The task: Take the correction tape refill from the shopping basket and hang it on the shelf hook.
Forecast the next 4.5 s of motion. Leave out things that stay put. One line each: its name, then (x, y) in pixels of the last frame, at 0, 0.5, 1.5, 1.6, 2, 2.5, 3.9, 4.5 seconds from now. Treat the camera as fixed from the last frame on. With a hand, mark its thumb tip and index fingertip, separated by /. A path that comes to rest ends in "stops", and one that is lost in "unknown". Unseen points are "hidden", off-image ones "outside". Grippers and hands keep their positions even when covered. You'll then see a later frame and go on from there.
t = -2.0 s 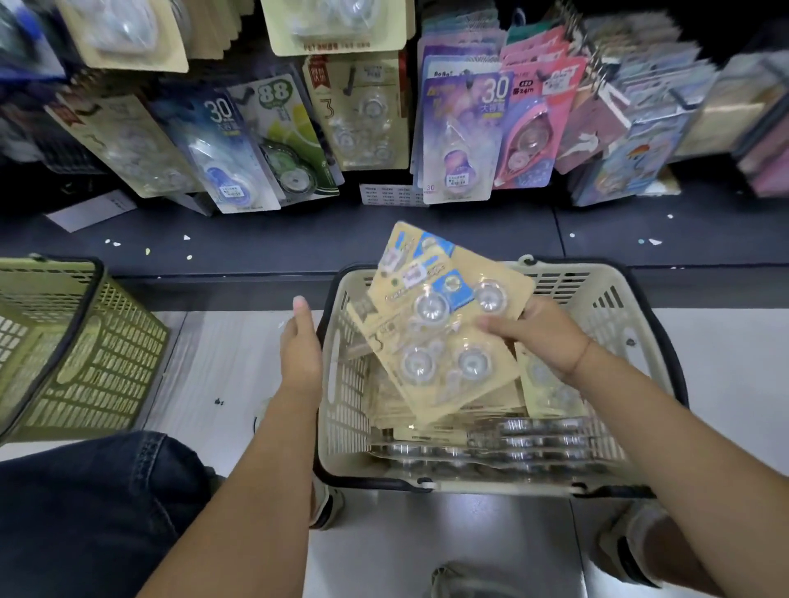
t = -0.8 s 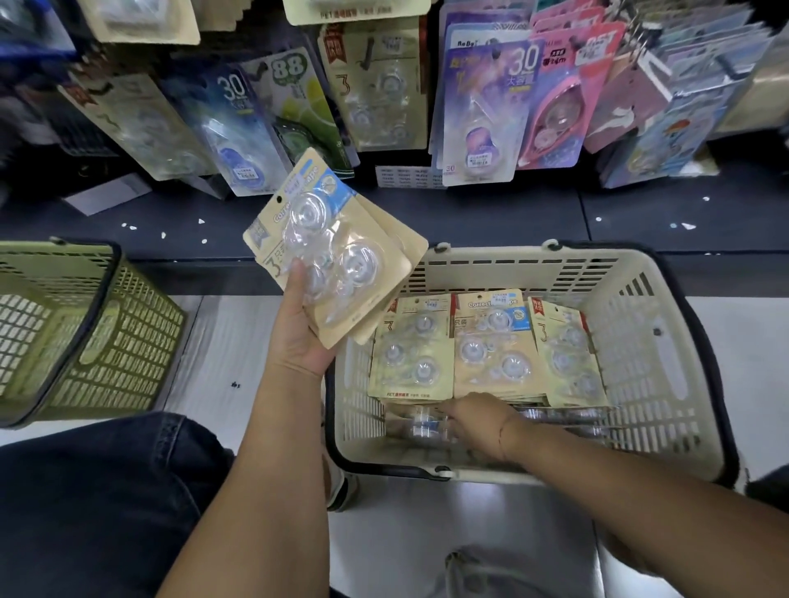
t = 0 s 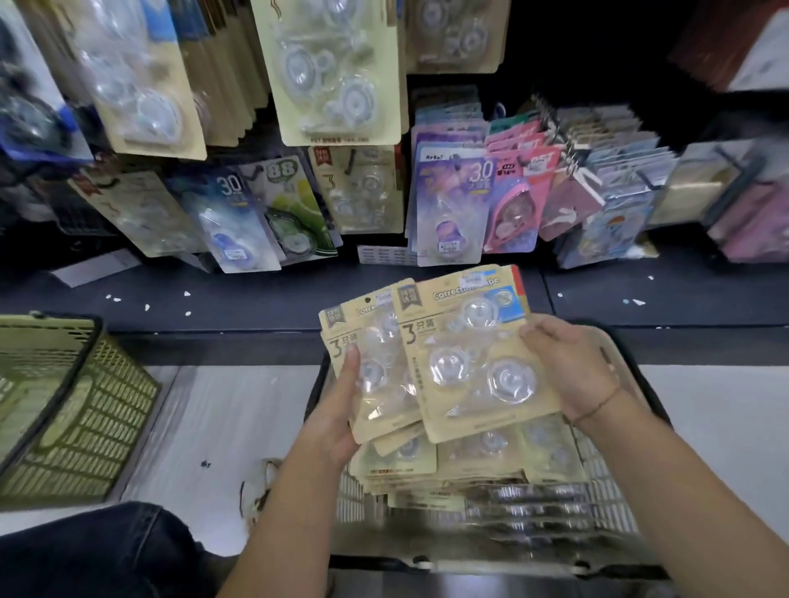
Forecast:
tan correction tape pack with blue label: (376, 364) (372, 329) outside outside outside outside (269, 42) (294, 46)
tan correction tape pack with blue label: (397, 438) (356, 324) hidden hidden hidden hidden (123, 19) (163, 30)
tan correction tape pack with blue label: (475, 354) (450, 348) (514, 9) (512, 19) outside outside outside hidden
pale yellow correction tape pack with red label: (515, 290) (377, 303) (257, 30) (264, 29) (264, 12) (293, 8) outside outside
left hand: (361, 344)/(391, 353) (404, 339)/(419, 348) (220, 12)/(220, 31) (229, 15)/(218, 24) (232, 2)/(223, 15) (289, 15)/(261, 6) (195, 6)/outside (236, 16)/(216, 16)
right hand: (518, 330)/(503, 323) (461, 343)/(469, 321) outside outside outside/(499, 0) outside (506, 9)/(527, 18) (494, 2)/(529, 25)

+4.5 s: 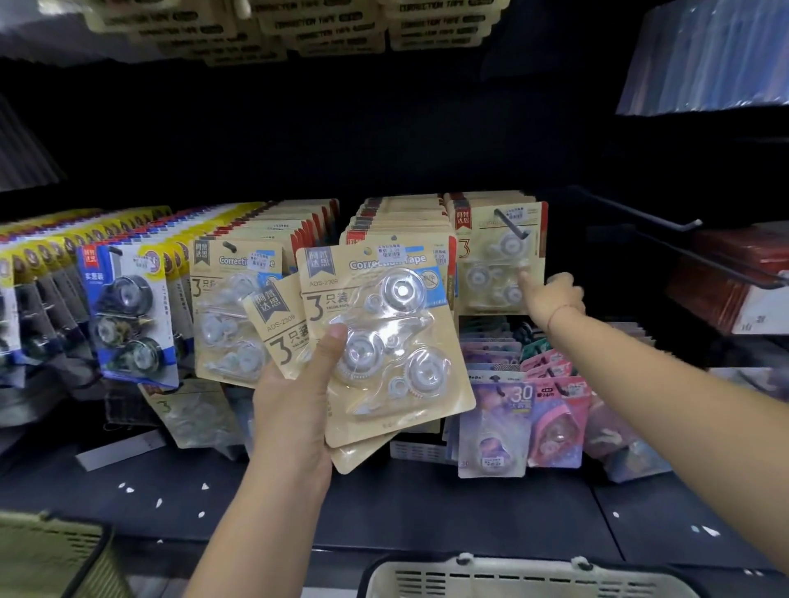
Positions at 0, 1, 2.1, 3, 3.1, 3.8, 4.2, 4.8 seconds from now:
tan correction tape pack with blue label: (385, 342) (536, 314) (500, 260) (495, 213) (495, 213) hidden hidden hidden
tan correction tape pack with blue label: (286, 333) (356, 367) (381, 363) (545, 302) (544, 300) (501, 268) (498, 325) (498, 325)
pale yellow correction tape pack with red label: (499, 259) (504, 215) hidden hidden hidden hidden hidden hidden
left hand: (347, 330)/(323, 313) (323, 334)/(315, 328) (357, 326)/(347, 320) (446, 250)/(416, 212) (446, 255)/(419, 221) (446, 257)/(420, 229) (407, 461)/(389, 441) outside
right hand: (521, 272)/(549, 283) (558, 298)/(568, 301) (517, 267)/(541, 270) (561, 301)/(567, 307) (561, 300)/(567, 308) (516, 275)/(527, 307) (557, 502)/(567, 515) outside

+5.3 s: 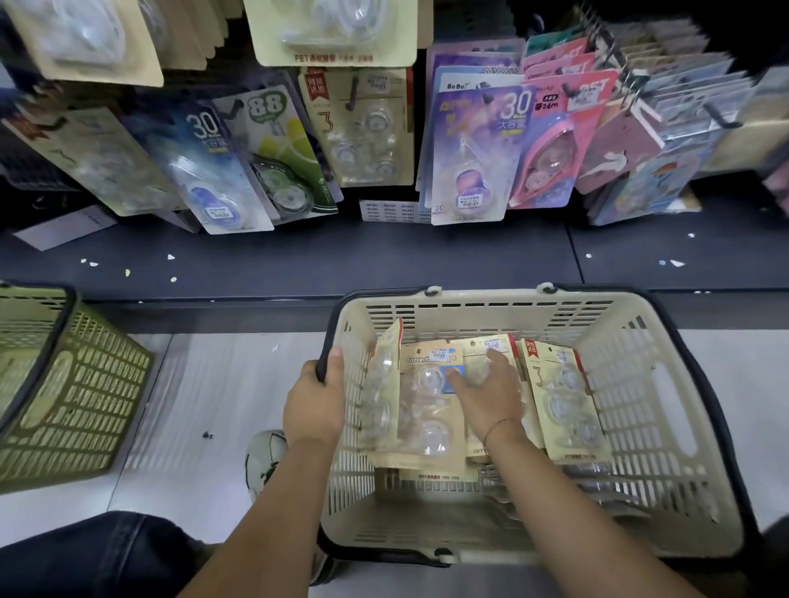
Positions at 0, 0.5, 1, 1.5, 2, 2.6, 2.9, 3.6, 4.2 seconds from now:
pale yellow correction tape pack with red label: (383, 388) (383, 388) (391, 395) (487, 370) (455, 386) (410, 367) (417, 341) (385, 354) (424, 352)
tan correction tape pack with blue label: (428, 404) (416, 371) (434, 365) (522, 308) (476, 320) (433, 304) hidden hidden hidden
tan correction tape pack with blue label: hidden hidden hidden hidden (561, 476) (589, 313) (472, 376) (442, 385) (431, 441)
pale yellow correction tape pack with red label: hidden hidden hidden hidden hidden hidden hidden (562, 455) (483, 385)
left hand: (330, 349)/(334, 370) (328, 347)/(332, 367) (329, 346)/(333, 369) (453, 332)/(457, 325) (429, 344)/(426, 338) (391, 330)/(387, 333) (442, 332)/(456, 345) (422, 350)/(426, 353) (420, 322)/(469, 345)
right hand: (447, 367)/(486, 349) (382, 370)/(445, 356) (398, 393)/(407, 396) (504, 344)/(476, 349) (560, 472)/(554, 444) (625, 303)/(627, 311) (505, 365)/(501, 359) (571, 425)/(575, 435) (525, 360)/(537, 377)

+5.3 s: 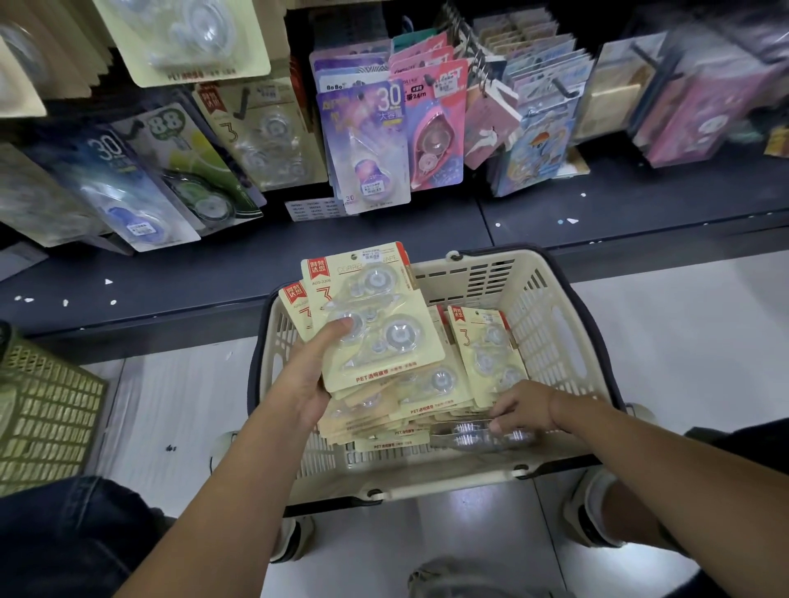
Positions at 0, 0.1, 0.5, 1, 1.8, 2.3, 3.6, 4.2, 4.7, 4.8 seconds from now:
pale yellow correction tape pack with red label: (298, 308) (293, 307) (271, 258) outside outside outside outside outside outside outside
pale yellow correction tape pack with red label: (372, 316) (367, 312) (359, 266) outside outside outside outside outside outside outside
tan correction tape pack with blue label: (481, 435) (485, 434) (480, 402) outside outside outside hidden hidden hidden hidden
left hand: (359, 324)/(356, 311) (353, 320)/(350, 308) (340, 276)/(338, 258) outside outside outside outside outside outside outside
right hand: (487, 431)/(485, 422) (488, 431)/(486, 425) (479, 362)/(483, 370) outside outside outside outside outside outside outside

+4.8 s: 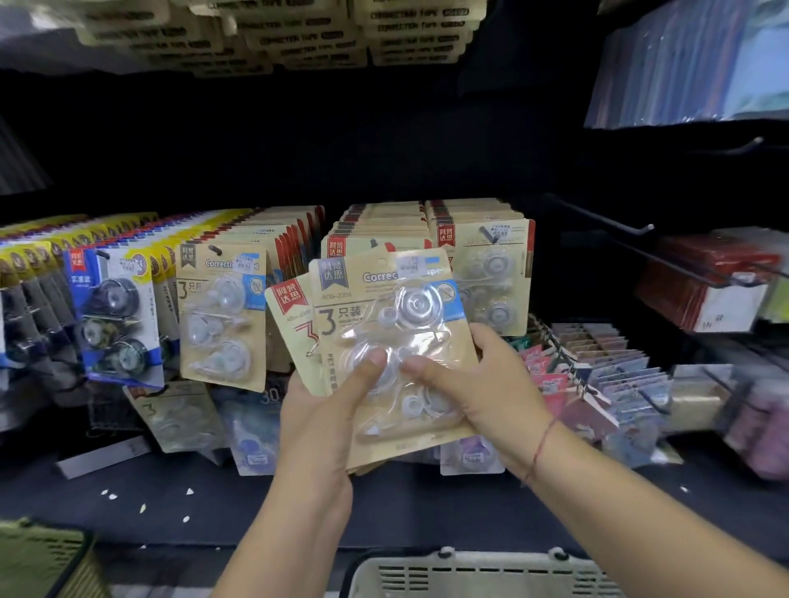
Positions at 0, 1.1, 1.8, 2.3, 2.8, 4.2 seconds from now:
pale yellow correction tape pack with red label: (298, 327) (336, 357) (378, 364) (420, 343) (503, 308) hidden
tan correction tape pack with blue label: hidden hidden hidden (322, 333) (342, 369) (507, 309)
tan correction tape pack with blue label: (397, 355) (492, 287) (498, 274) (498, 274) hidden hidden
left hand: (389, 355)/(360, 330) (306, 331)/(298, 327) (356, 344)/(351, 342) (349, 351)/(360, 350) (295, 352)/(304, 350) (425, 263)/(390, 209)
right hand: (401, 365)/(425, 341) (505, 286)/(510, 296) (403, 356)/(425, 343) (442, 352)/(459, 336) (519, 309)/(534, 312) (523, 291)/(541, 284)

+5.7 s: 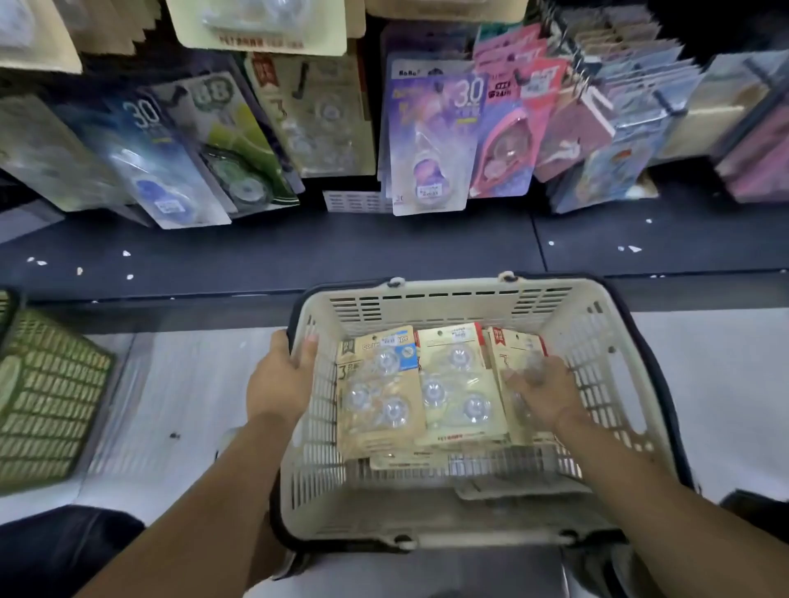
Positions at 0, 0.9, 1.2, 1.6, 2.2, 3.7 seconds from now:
tan correction tape pack with blue label: (518, 487) (495, 449) (436, 375) (414, 389) (414, 389) (391, 444)
pale yellow correction tape pack with red label: (520, 382) (520, 382) (520, 382) (523, 387) (398, 382) (378, 377)
left hand: (308, 335)/(297, 352) (307, 334)/(284, 340) (308, 333)/(290, 352) (310, 332)/(291, 348) (309, 333)/(285, 341) (312, 332)/(288, 340)
right hand: (503, 371)/(519, 371) (496, 419)/(492, 427) (467, 351)/(456, 355) (512, 369)/(525, 367) (462, 365)/(482, 343) (398, 368)/(432, 361)

